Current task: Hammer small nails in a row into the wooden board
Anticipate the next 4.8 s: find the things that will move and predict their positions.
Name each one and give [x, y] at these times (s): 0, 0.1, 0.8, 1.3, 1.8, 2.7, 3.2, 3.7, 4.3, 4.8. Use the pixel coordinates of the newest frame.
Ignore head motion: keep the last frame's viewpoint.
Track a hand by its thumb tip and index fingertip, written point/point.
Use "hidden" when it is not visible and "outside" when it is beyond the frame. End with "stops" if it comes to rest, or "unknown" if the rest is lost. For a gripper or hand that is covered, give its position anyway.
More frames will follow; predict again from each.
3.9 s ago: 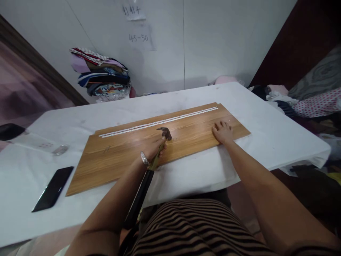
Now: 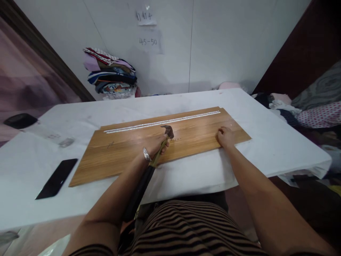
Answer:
claw hammer with yellow and black handle: [153, 165] [154, 165] [154, 164] [155, 165] [154, 165] [152, 166] [149, 168] [148, 169] [145, 170] [151, 168]

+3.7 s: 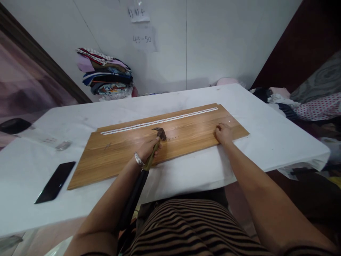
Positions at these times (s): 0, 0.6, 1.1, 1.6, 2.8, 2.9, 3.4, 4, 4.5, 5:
claw hammer with yellow and black handle: [146, 169] [143, 170] [150, 168] [151, 167] [152, 165] [152, 165] [153, 164] [181, 148] [191, 155] [186, 156]
left hand: [161, 136]/[161, 141] [158, 137]/[158, 142] [164, 136]/[165, 142] [167, 135]/[166, 142] [168, 134]/[166, 140] [167, 133]/[167, 140] [168, 133]/[167, 138] [176, 118]/[175, 125] [150, 129]/[153, 130] [142, 138]/[140, 136]
right hand: [217, 129]/[214, 127] [218, 129]/[215, 127] [218, 129]/[215, 127] [218, 128]/[215, 127] [218, 129]/[214, 127] [217, 129]/[214, 127] [217, 129]/[214, 127] [189, 137]/[185, 136] [184, 152]/[188, 150] [178, 155]/[182, 152]

